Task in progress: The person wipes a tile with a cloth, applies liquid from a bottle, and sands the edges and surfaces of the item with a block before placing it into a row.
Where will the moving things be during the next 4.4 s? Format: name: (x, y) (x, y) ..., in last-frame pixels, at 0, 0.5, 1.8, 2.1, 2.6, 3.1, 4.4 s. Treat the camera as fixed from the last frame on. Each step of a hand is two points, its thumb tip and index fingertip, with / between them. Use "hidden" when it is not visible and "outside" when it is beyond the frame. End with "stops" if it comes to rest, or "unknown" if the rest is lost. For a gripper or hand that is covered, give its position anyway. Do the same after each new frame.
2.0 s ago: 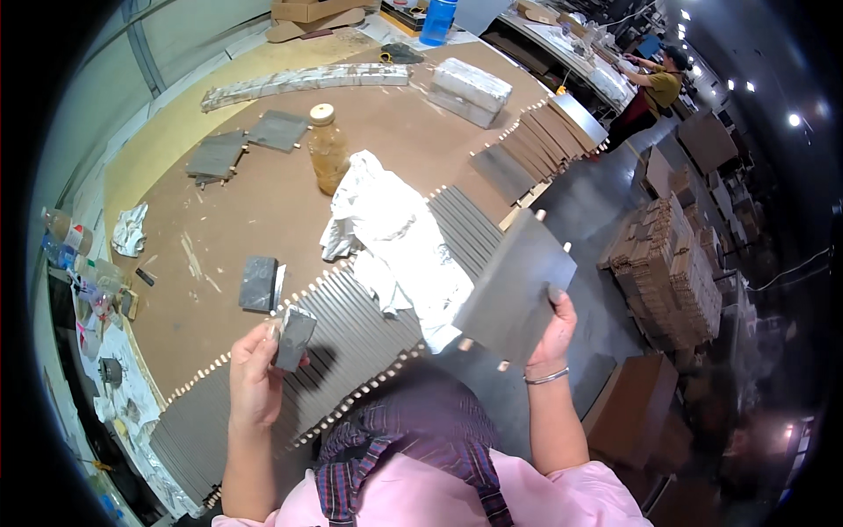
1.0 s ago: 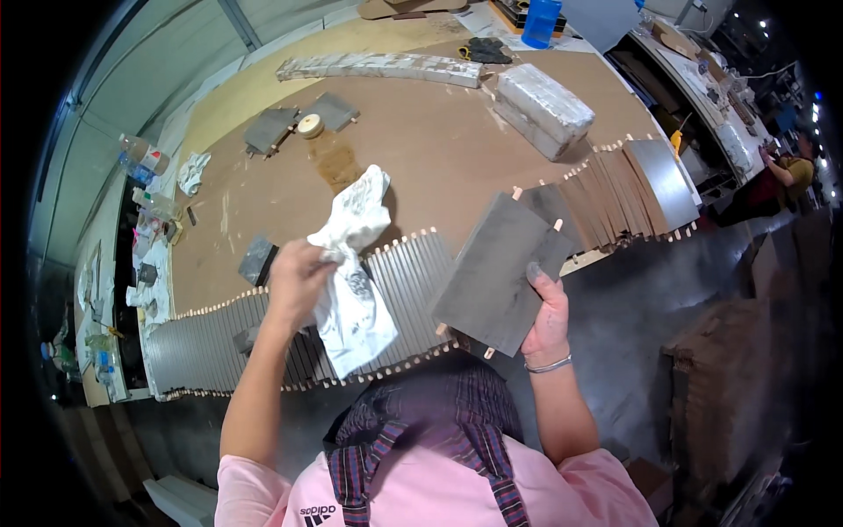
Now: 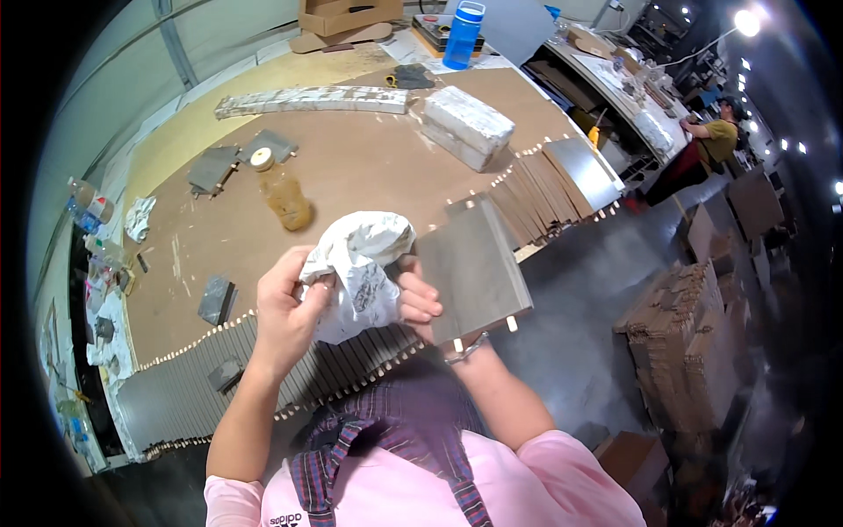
gray wooden tile with dowels: (470, 271) (470, 283) (456, 246) (483, 227) stops
gray wooden tile with dowels: hidden hidden hidden hidden (410, 295) (425, 284) (391, 286)
large white cloth: (358, 270) (375, 269) (352, 267) (354, 257) (346, 252) (306, 249) (251, 261)
left hand: (321, 284)/(327, 265) (375, 342)/(396, 326) (359, 262)/(355, 254) (346, 295)/(343, 261) (308, 296)/(313, 274) (257, 265)/(260, 242) (229, 393)/(216, 372)
right hand: (447, 256)/(418, 264) (439, 262)/(415, 269) (473, 288)/(461, 274) (487, 257)/(483, 257) (410, 292)/(406, 286) (433, 287)/(428, 277) (464, 256)/(396, 231)

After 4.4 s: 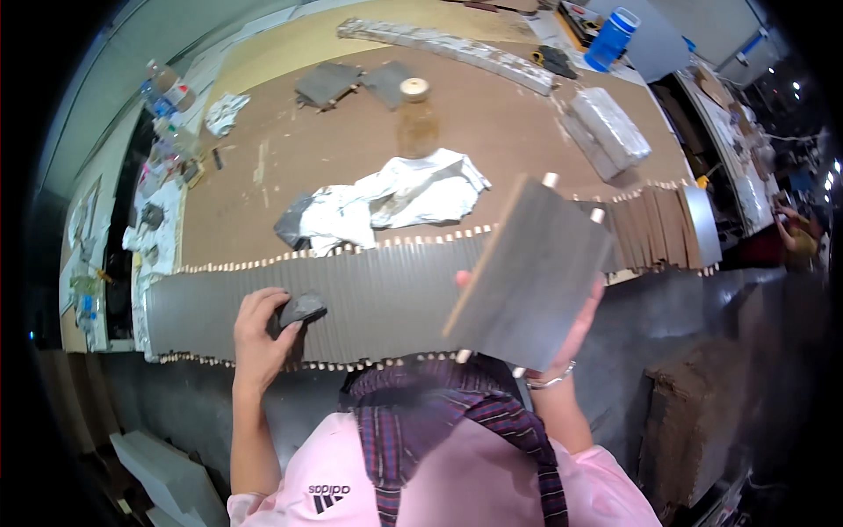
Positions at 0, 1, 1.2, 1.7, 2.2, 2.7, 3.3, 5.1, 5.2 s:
gray wooden tile with dowels: (529, 273) (458, 276) (466, 276) (459, 282) (458, 303) (489, 271) (502, 272) (502, 292) (521, 289)
small gray sanding block: (302, 310) (431, 293) (462, 305) (481, 306) (426, 215) (376, 245) (426, 331) (368, 246) (345, 265)
left hand: (292, 325)/(285, 300) (404, 302)/(425, 273) (441, 326)/(448, 288) (454, 332)/(475, 313) (411, 254)/(419, 223) (356, 268)/(360, 230) (402, 347)/(419, 325) (347, 261)/(353, 236) (324, 266)/(337, 260)
right hand: (611, 272)/(552, 220) (507, 239)/(452, 233) (508, 240)/(455, 235) (505, 250)/(450, 252) (492, 260)/(428, 258) (514, 261)/(493, 239) (535, 255)/(541, 229) (542, 258)/(532, 254) (557, 254)/(543, 255)

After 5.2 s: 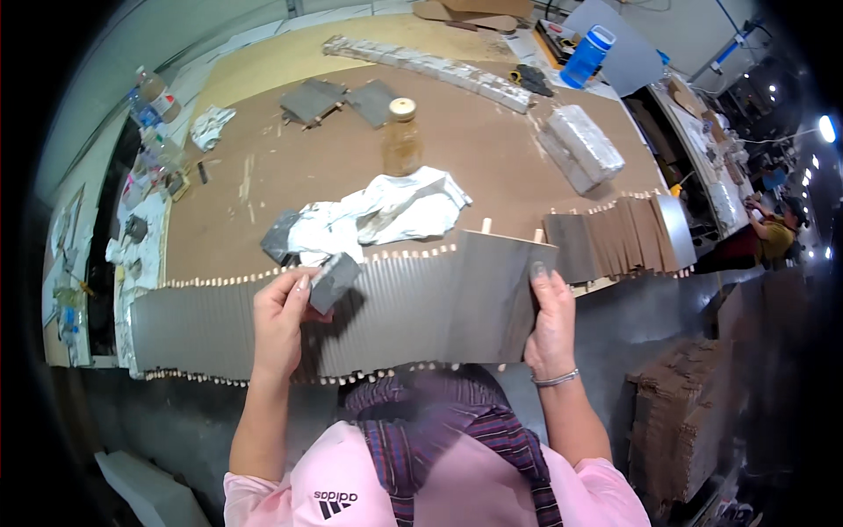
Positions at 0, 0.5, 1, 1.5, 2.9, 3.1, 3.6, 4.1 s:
gray wooden tile with dowels: (501, 299) (441, 313) (438, 327) (434, 333) (494, 316) (464, 314) (466, 297) (475, 287)
small gray sanding block: (333, 282) (326, 300) (319, 318) (319, 318) (324, 312) (353, 292) (488, 289) (498, 291)
left hand: (311, 284)/(323, 278) (358, 314)/(350, 276) (416, 336)/(419, 304) (411, 340)/(413, 308) (315, 325)/(305, 295) (346, 313)/(336, 279) (461, 314)/(451, 283) (476, 321)/(475, 307)
right hand: (533, 264)/(520, 266) (480, 277)/(470, 277) (491, 283)/(485, 259) (510, 281)/(489, 259) (509, 322)/(507, 291) (479, 318)/(481, 294) (453, 316)/(460, 290) (465, 308)/(466, 293)

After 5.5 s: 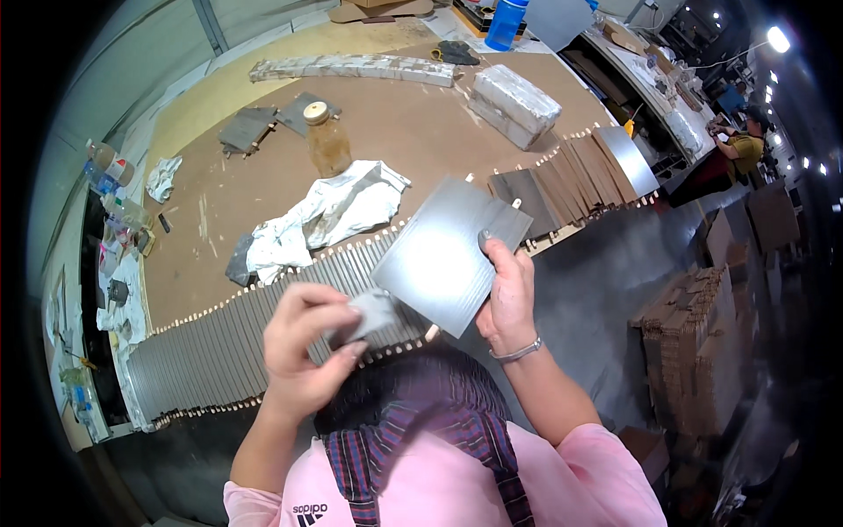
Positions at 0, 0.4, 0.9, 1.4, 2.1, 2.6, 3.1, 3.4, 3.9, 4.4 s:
gray wooden tile with dowels: (450, 256) (434, 262) (441, 259) (443, 265) (469, 258) (487, 265) (484, 265) (465, 252) (443, 277) (443, 270)
small gray sanding block: (365, 316) (412, 338) (348, 304) (344, 310) (334, 302) (433, 326) (430, 329) (407, 314) (411, 323) (415, 340)
left hand: (355, 343)/(352, 315) (391, 347)/(419, 335) (332, 312)/(352, 301) (327, 315)/(346, 302) (316, 311)/(329, 287) (416, 345)/(424, 314) (408, 340)/(426, 325) (402, 333)/(400, 298) (408, 346)/(405, 316) (398, 351)/(413, 340)
right hand: (486, 235)/(471, 226) (464, 236)/(450, 221) (470, 235)/(454, 223) (472, 242)/(456, 230) (507, 230)/(484, 215) (482, 232)/(444, 225) (477, 235)/(444, 226) (474, 229)/(434, 237) (494, 224)/(423, 223) (493, 216)/(420, 212)

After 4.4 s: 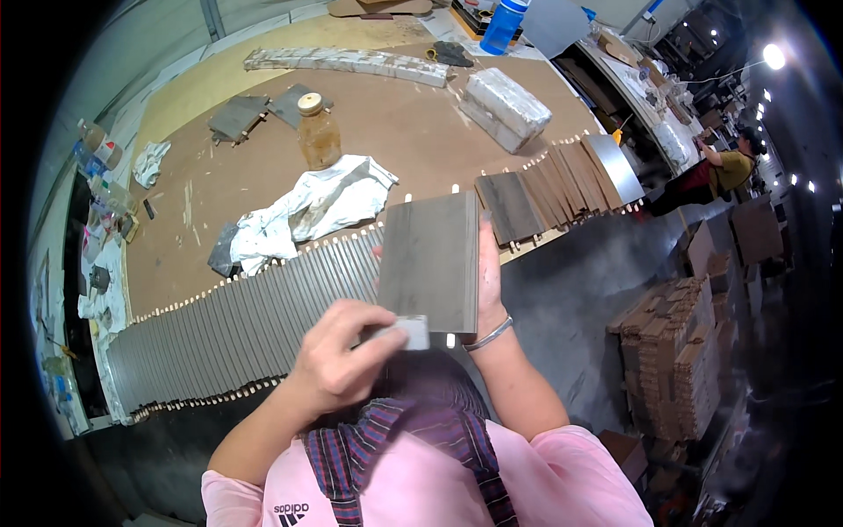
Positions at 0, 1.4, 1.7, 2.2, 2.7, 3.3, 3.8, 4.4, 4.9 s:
gray wooden tile with dowels: (429, 265) (447, 237) (425, 257) (451, 275) (494, 262) (448, 275) (466, 299) (517, 287) (576, 264)
small gray sanding block: (402, 333) (414, 255) (349, 219) (260, 297) stops
large white cloth: (312, 209) hidden hidden hidden (318, 204) (407, 229) (404, 221) (394, 221) (393, 217)
left hand: (382, 345)/(399, 333) (405, 279)/(401, 245) (344, 239)/(342, 216) (248, 273)/(244, 286) (271, 234)/(267, 220) (386, 216)/(401, 188) (425, 268)/(445, 264) (423, 297)/(436, 281) (482, 337)/(488, 341)
right hand: (482, 213)/(410, 206) (491, 295)/(445, 215) (506, 294)/(433, 224) (531, 239)/(469, 220) (486, 240)/(442, 248) (446, 230)/(445, 220) (452, 242)/(454, 234) (500, 241)/(482, 230) (514, 254)/(474, 242)

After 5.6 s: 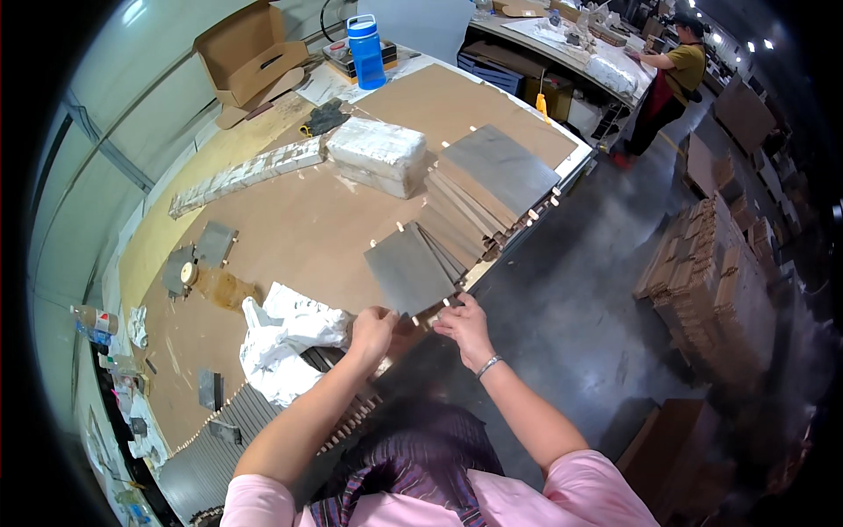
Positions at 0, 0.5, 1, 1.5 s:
gray wooden tile with dowels: (411, 270) (416, 254) (400, 250) (259, 322)
left hand: (398, 313)/(397, 315) (407, 295)/(410, 292) (427, 303)/(426, 314) (259, 424)/(253, 401)
right hand: (442, 313)/(453, 296) (448, 289)/(448, 282) (458, 274)/(464, 271) (465, 351)/(467, 346)

